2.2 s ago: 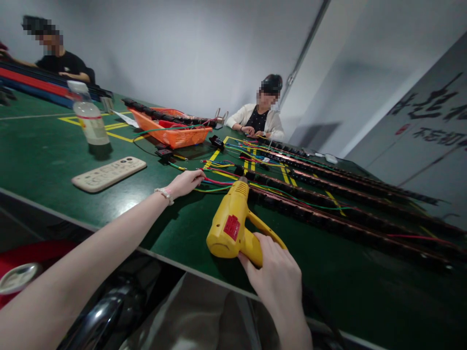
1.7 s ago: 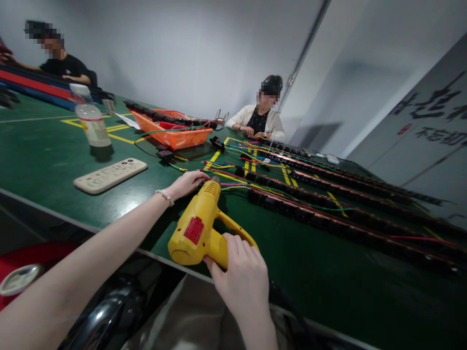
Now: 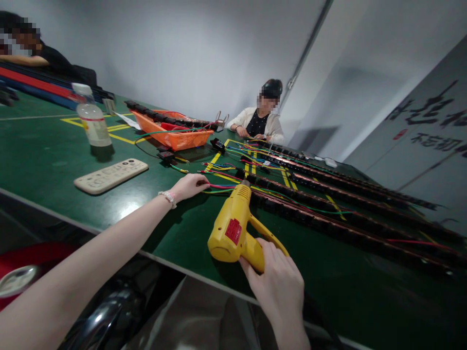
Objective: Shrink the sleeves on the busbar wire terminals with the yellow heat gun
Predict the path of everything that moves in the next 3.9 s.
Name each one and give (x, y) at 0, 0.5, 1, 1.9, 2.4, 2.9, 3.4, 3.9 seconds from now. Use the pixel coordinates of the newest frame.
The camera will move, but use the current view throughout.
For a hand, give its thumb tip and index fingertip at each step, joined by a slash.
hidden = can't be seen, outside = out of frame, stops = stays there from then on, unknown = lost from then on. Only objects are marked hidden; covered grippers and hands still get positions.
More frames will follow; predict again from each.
yellow heat gun: (234, 228) (211, 232) (192, 234) (230, 229) (231, 228) (220, 229) (194, 231) (187, 231)
left hand: (210, 186)/(208, 187) (207, 180)/(208, 183) (206, 175)/(206, 182) (208, 185)/(209, 185) (206, 185)/(204, 187) (205, 184)/(205, 187) (205, 184)/(204, 187) (203, 187)/(201, 187)
right hand: (242, 255)/(257, 242) (221, 261)/(237, 245) (204, 262)/(219, 244) (241, 255)/(254, 241) (241, 255)/(259, 245) (228, 255)/(249, 251) (204, 256)/(225, 251) (202, 260)/(218, 248)

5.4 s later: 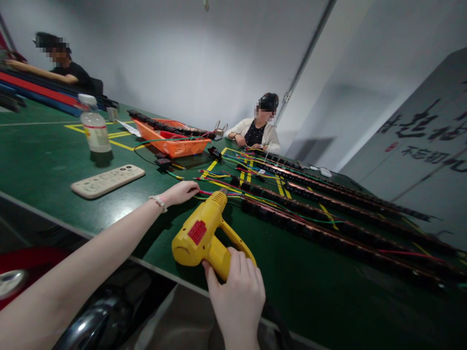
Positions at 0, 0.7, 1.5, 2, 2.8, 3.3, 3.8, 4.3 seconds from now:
yellow heat gun: (202, 231) (183, 233) (217, 230) (216, 230) (180, 235) (202, 236) (221, 234) (209, 234)
bundle of coloured busbar wires: (207, 194) (218, 195) (210, 196) (209, 195) (216, 195) (223, 196) (211, 194) (208, 194)
right hand: (211, 260)/(228, 252) (193, 261)/(213, 249) (224, 259)/(242, 250) (222, 259)/(240, 249) (193, 263)/(209, 249) (213, 263)/(229, 250) (229, 263)/(246, 249) (215, 263)/(233, 256)

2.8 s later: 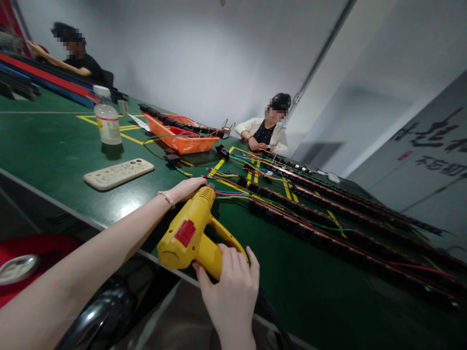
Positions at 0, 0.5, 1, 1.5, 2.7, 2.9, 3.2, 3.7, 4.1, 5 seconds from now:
yellow heat gun: (190, 232) (211, 235) (229, 234) (217, 234) (225, 239) (227, 238) (227, 238) (198, 229) (186, 225) (208, 231)
left hand: (205, 193)/(205, 190) (205, 189)/(205, 191) (206, 188)/(206, 190) (206, 187)/(206, 188) (206, 188)/(206, 190) (202, 186)/(203, 185) (199, 187)/(198, 187) (200, 180)/(201, 182) stops
right hand: (201, 262)/(217, 249) (221, 264)/(238, 251) (237, 264)/(255, 252) (222, 264)/(242, 258) (233, 266)/(252, 258) (237, 267)/(255, 259) (238, 271)/(252, 259) (208, 262)/(225, 247) (197, 255)/(213, 239) (231, 264)/(246, 247)

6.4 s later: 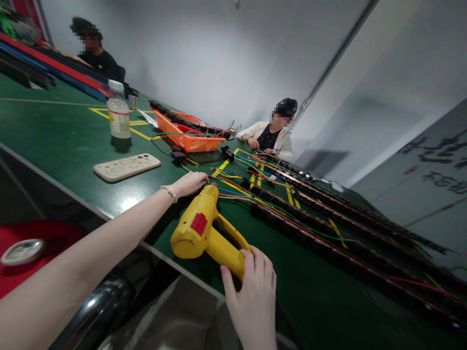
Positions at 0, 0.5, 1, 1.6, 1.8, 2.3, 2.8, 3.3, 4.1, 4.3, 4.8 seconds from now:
yellow heat gun: (201, 226) (196, 225) (204, 227) (232, 233) (232, 233) (231, 231) (200, 224) (194, 222) (236, 235) (236, 236) (217, 227)
bundle of coloured busbar wires: (227, 193) (225, 193) (228, 193) (221, 192) (221, 191) (220, 192) (228, 194) (226, 194) (220, 192) (221, 192) (217, 190)
right hand: (225, 266)/(240, 253) (219, 262)/(237, 251) (229, 268)/(246, 257) (253, 279)/(272, 269) (254, 279)/(273, 267) (235, 261)/(252, 244) (208, 252)/(224, 234) (207, 253)/(219, 232) (246, 267)/(260, 249) (250, 259)/(256, 252) (232, 245)/(236, 253)

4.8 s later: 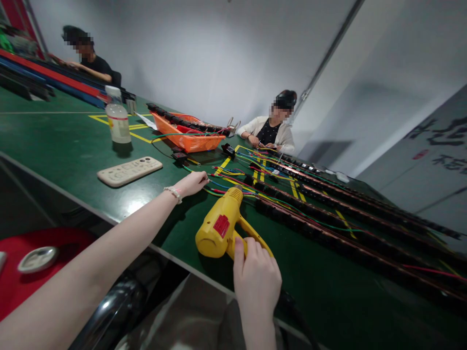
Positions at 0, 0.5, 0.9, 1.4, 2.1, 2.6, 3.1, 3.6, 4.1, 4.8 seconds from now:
yellow heat gun: (223, 226) (196, 219) (195, 218) (225, 228) (238, 231) (230, 228) (205, 220) (197, 218) (209, 224) (234, 233)
bundle of coloured busbar wires: (220, 189) (230, 191) (229, 191) (217, 190) (220, 190) (220, 190) (233, 192) (230, 191) (233, 192) (221, 191)
right hand: (239, 242)/(243, 250) (213, 232)/(218, 241) (215, 233)/(219, 236) (250, 242)/(248, 244) (250, 257)/(258, 244) (235, 256)/(252, 244) (212, 248)/(227, 236) (202, 245)/(220, 229) (216, 251)/(232, 234) (244, 260)/(262, 248)

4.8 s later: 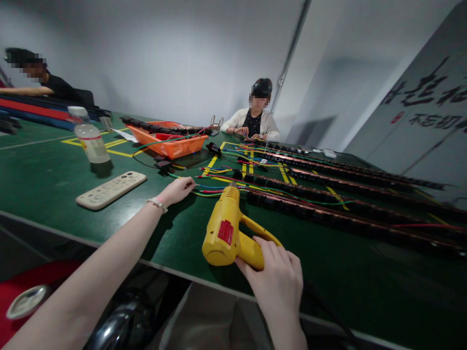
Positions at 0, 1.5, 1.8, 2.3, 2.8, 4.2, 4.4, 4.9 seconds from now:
yellow heat gun: (226, 230) (252, 249) (265, 245) (264, 239) (263, 233) (272, 247) (277, 254) (275, 259)
bundle of coloured busbar wires: (212, 191) (217, 191) (218, 187) (222, 179) (222, 179) (222, 179) (225, 182) (225, 182)
black socket with green wire: (163, 163) (163, 163) (163, 163) (163, 163) (161, 171) (170, 185) stops
left hand: (196, 185)/(194, 188) (196, 186)/(197, 189) (196, 186)/(198, 186) (183, 175)/(186, 168) (186, 183)/(187, 174) (211, 200)/(222, 188) (204, 194)/(212, 184) (220, 195)/(220, 185)
right hand: (240, 255)/(255, 239) (269, 281)/(283, 258) (277, 279)/(294, 257) unknown

